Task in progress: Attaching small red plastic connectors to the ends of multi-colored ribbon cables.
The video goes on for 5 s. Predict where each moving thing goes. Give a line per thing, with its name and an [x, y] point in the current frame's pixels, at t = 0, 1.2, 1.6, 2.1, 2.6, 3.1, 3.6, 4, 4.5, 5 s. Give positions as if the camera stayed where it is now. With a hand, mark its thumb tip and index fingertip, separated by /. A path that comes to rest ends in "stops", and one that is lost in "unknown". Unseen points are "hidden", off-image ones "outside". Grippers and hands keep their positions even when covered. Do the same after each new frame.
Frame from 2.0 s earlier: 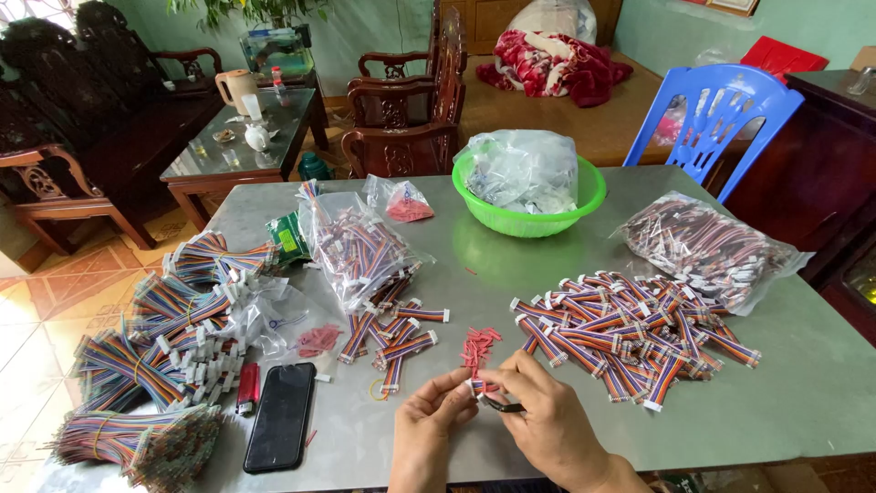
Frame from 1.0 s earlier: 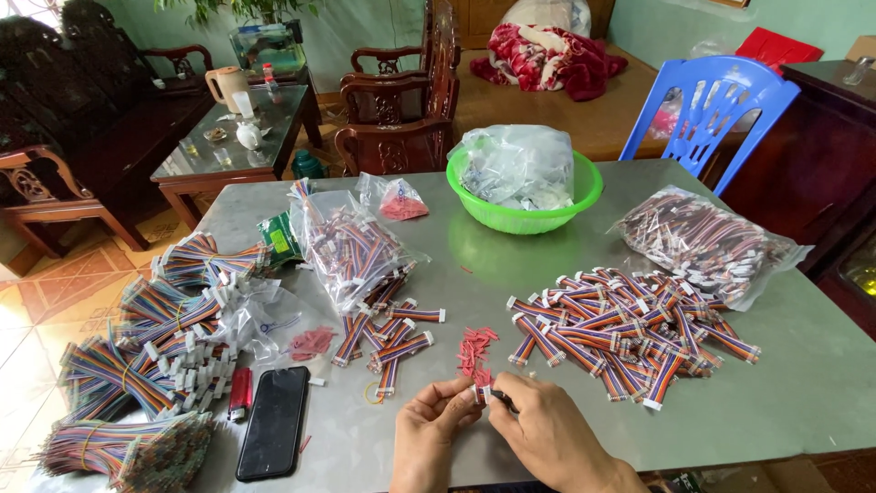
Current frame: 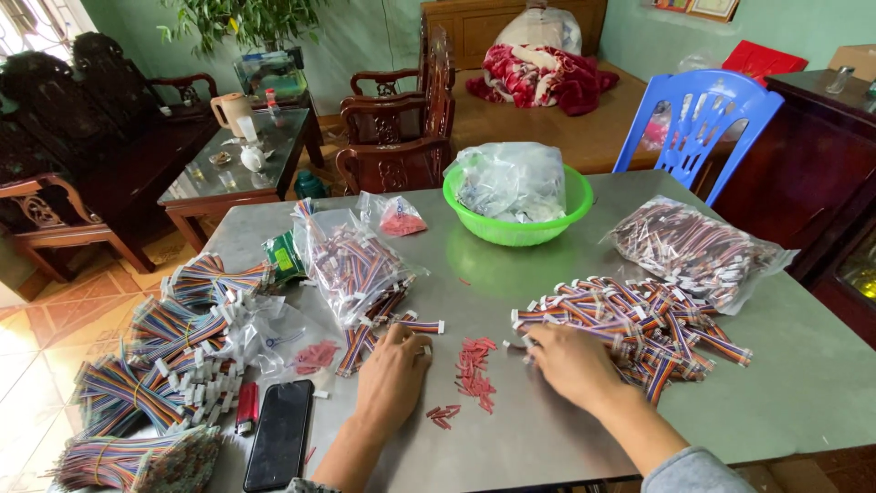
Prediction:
small black tool with white tip: [528, 344] [519, 387] [516, 402] [496, 413] [496, 407] [503, 392] [566, 405] [560, 400] [526, 401] [529, 404]
multi-colored ribbon cable: [520, 346] [537, 352] stops
multi-colored ribbon cable: [415, 348] [466, 371] [483, 389] [473, 397] [481, 402] [480, 394] hidden hidden hidden hidden
multi-colored ribbon cable: [419, 326] [419, 326] [419, 326] [419, 326] [419, 326] [419, 326] [434, 324] [421, 276] [471, 358] [481, 389]
left hand: [427, 355]/[428, 344] [436, 388]/[436, 379] [458, 396]/[461, 383] [468, 402]/[474, 393] [472, 402]/[473, 395] [461, 397]/[461, 389] [445, 336]/[447, 327] [422, 286]/[424, 281] [454, 384]/[449, 379] [454, 398]/[456, 385]
right hand: [535, 350]/[524, 336] [510, 389]/[489, 382] [502, 407]/[479, 389] [478, 414]/[463, 387] [494, 408]/[508, 418] [489, 406]/[491, 392] [547, 420]/[544, 411] [556, 407]/[552, 399] [510, 407]/[500, 387] [505, 403]/[493, 391]

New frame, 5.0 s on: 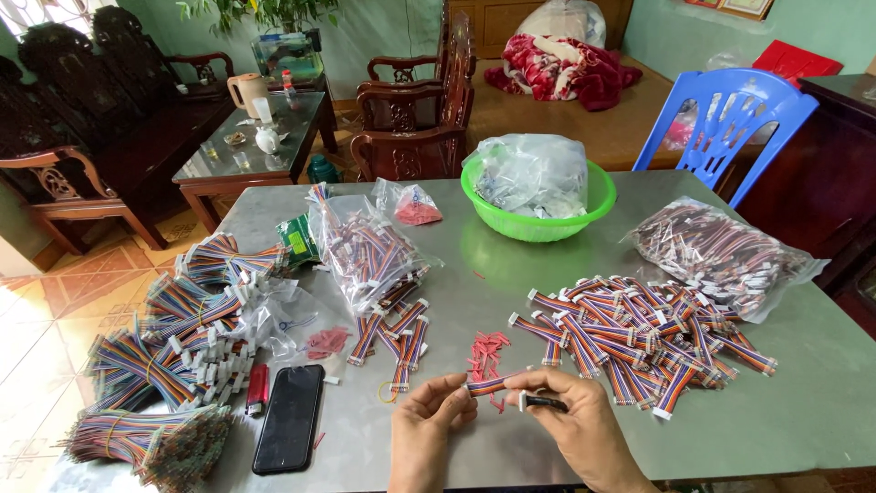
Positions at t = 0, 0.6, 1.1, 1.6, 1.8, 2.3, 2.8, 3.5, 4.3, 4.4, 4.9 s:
small black tool with white tip: [542, 403] [513, 412] [514, 403] [499, 396] [517, 384] [532, 382] [551, 369] [519, 413] [505, 396] [502, 396] [568, 327]
multi-colored ribbon cable: [415, 344] [415, 344] [415, 344] [415, 344] [415, 344] [418, 331] [423, 316] [494, 393] [497, 391] [496, 391] [563, 337]
left hand: [464, 391]/[466, 379] [481, 401]/[483, 390] [481, 398]/[483, 389] [483, 396]/[481, 388] [491, 377]/[494, 376] [418, 325]/[425, 316] [407, 300]/[423, 284] [488, 389]/[494, 381] [490, 394]/[489, 384] [489, 394]/[488, 384] [426, 337]/[411, 315]
right hand: [517, 401]/[505, 387] [494, 413]/[488, 395] [504, 405]/[523, 418] [496, 405]/[507, 411] [509, 399]/[518, 391] [513, 398]/[514, 384] [541, 373]/[522, 366] [497, 402]/[488, 383] [505, 399]/[519, 413] [502, 401]/[514, 412] [552, 345]/[561, 315]

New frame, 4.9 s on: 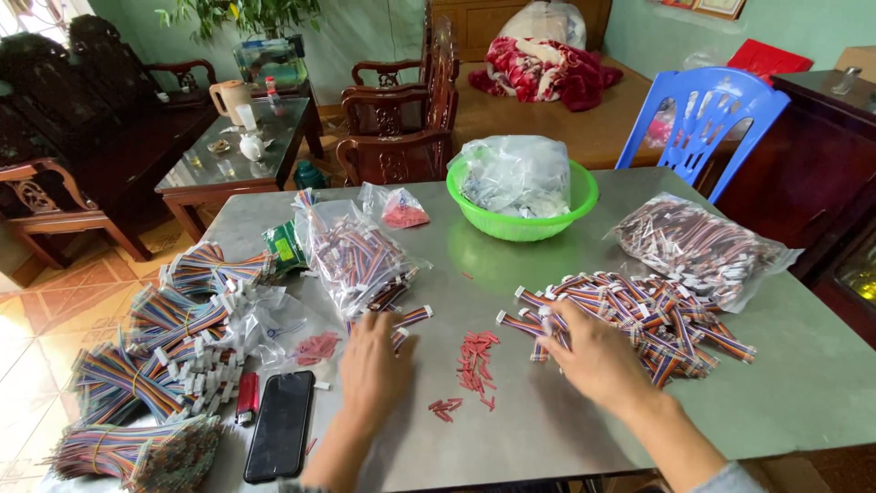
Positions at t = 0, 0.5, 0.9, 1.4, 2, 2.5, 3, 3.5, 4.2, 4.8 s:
small black tool with white tip: [556, 323] [502, 384] [511, 373] [510, 401] [501, 386] [492, 395] [547, 346] [503, 381] [520, 398] [501, 407]
multi-colored ribbon cable: [550, 333] [537, 346] stops
multi-colored ribbon cable: [398, 338] [397, 341] [413, 286] [484, 368] [476, 377] [482, 378] [538, 344] hidden hidden hidden
multi-colored ribbon cable: hidden hidden hidden [395, 343] [395, 343] [395, 343] [384, 331] [374, 319] [475, 366] [479, 392]
left hand: [416, 339]/[401, 318] [393, 337]/[397, 326] [377, 308]/[399, 302] [455, 377]/[457, 364] [471, 387]/[473, 380] [478, 394]/[478, 385] [436, 367]/[437, 337] [368, 355]/[384, 343] [441, 377]/[445, 363] [473, 391]/[479, 382]
right hand: [540, 342]/[548, 312] [497, 391]/[498, 385] [506, 380]/[506, 373] [498, 390]/[486, 356] [483, 406]/[485, 383] [492, 397]/[504, 407] [542, 356]/[547, 352] [496, 389]/[493, 377] [501, 395]/[484, 370] [482, 406]/[470, 380]

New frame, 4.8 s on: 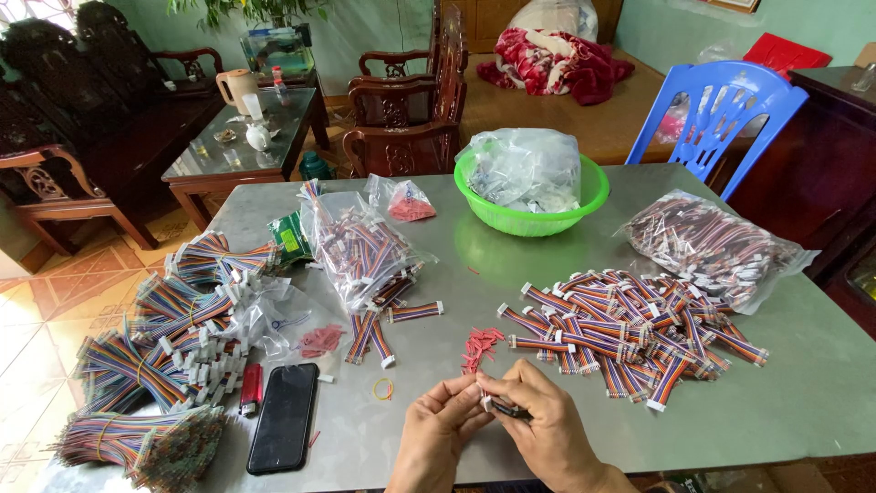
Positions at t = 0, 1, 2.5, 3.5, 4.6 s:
small black tool with white tip: [505, 407] [514, 387] [492, 349] [509, 405] [494, 398]
multi-colored ribbon cable: [416, 311] [416, 311] [409, 369] [480, 391] [486, 393]
left hand: [477, 389]/[483, 380] [478, 375]/[480, 370] [404, 370]/[405, 373] [473, 391]/[477, 380] [476, 394]/[477, 383]
right hand: [486, 405]/[474, 378] [500, 394]/[506, 384] [491, 357]/[487, 351] [488, 399]/[479, 384] [493, 399]/[507, 411]

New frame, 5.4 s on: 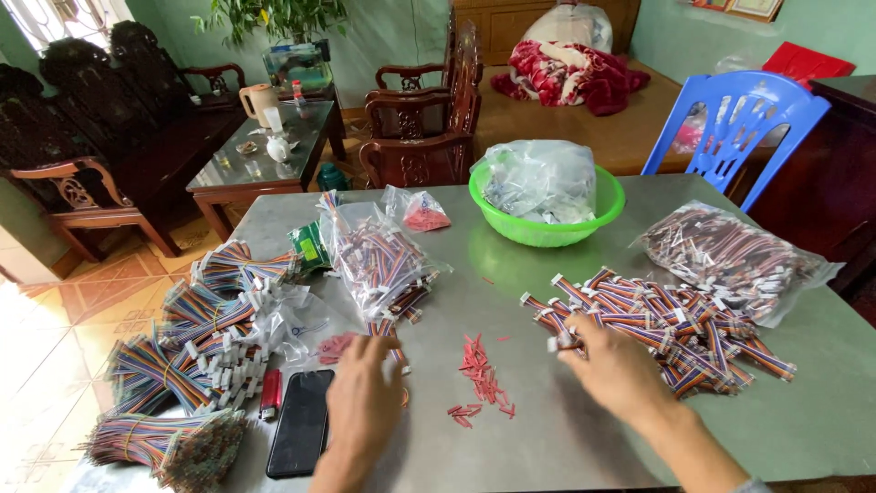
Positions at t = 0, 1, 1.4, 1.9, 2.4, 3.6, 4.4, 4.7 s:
small black tool with white tip: [565, 344] [548, 375] [566, 389] [528, 422] [527, 401] [576, 354] [529, 400] [529, 403]
multi-colored ribbon cable: [396, 351] [402, 352] [413, 345] [503, 391] [510, 399] hidden hidden hidden
left hand: [401, 362]/[400, 348] [382, 381]/[383, 359] [390, 362]/[394, 361] [481, 393]/[487, 375] [491, 401]/[494, 391] [406, 351]/[389, 320] [413, 336]/[433, 319] [410, 346]/[423, 320]
right hand: [563, 358]/[571, 331] [555, 377]/[535, 375] [546, 388]/[534, 369] [515, 399]/[510, 379] [502, 422]/[497, 392] [572, 364]/[575, 354] [524, 411]/[518, 408] [529, 405]/[532, 404]

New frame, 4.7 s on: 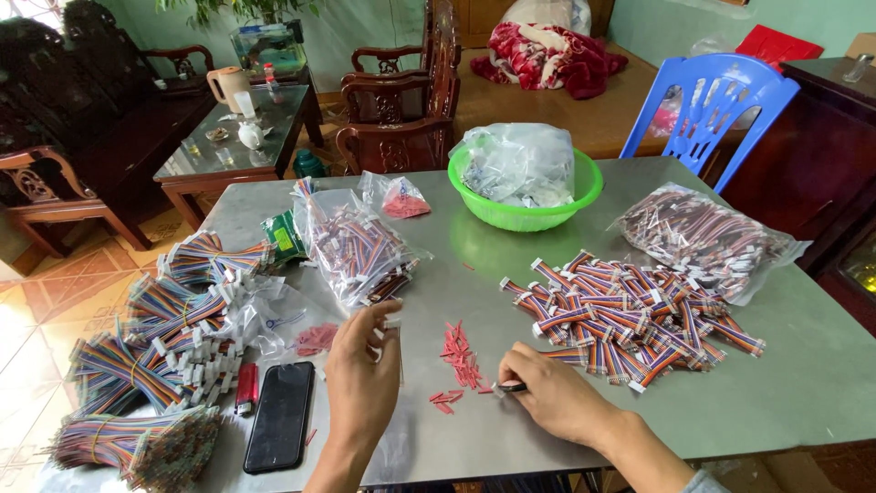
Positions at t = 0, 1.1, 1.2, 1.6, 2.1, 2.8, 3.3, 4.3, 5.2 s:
small black tool with white tip: [509, 388] [517, 396] [512, 398] [496, 407] [504, 392] [496, 393] [505, 389] [531, 386] [494, 410]
multi-colored ribbon cable: [387, 326] [487, 367] [485, 378] [475, 387] [484, 388] [486, 391] hidden hidden hidden
multi-colored ribbon cable: [359, 338] [359, 338] [359, 338] [359, 338] [359, 338] [359, 338] [371, 319] [482, 341] [478, 392]
left hand: [388, 335]/[401, 309] [454, 378]/[458, 363] [460, 381]/[464, 367] [470, 389]/[474, 378] [468, 387]/[470, 379] [472, 389]/[473, 381] [374, 326]/[375, 326] [471, 369]/[466, 357] [471, 387]/[474, 379]
right hand: [509, 389]/[512, 388] [495, 397]/[478, 382] [491, 392]/[479, 376] [477, 401]/[467, 377] [496, 395]/[513, 405] [488, 402]/[489, 396] [491, 399]/[492, 394] [522, 387]/[503, 370] [489, 402]/[472, 381]

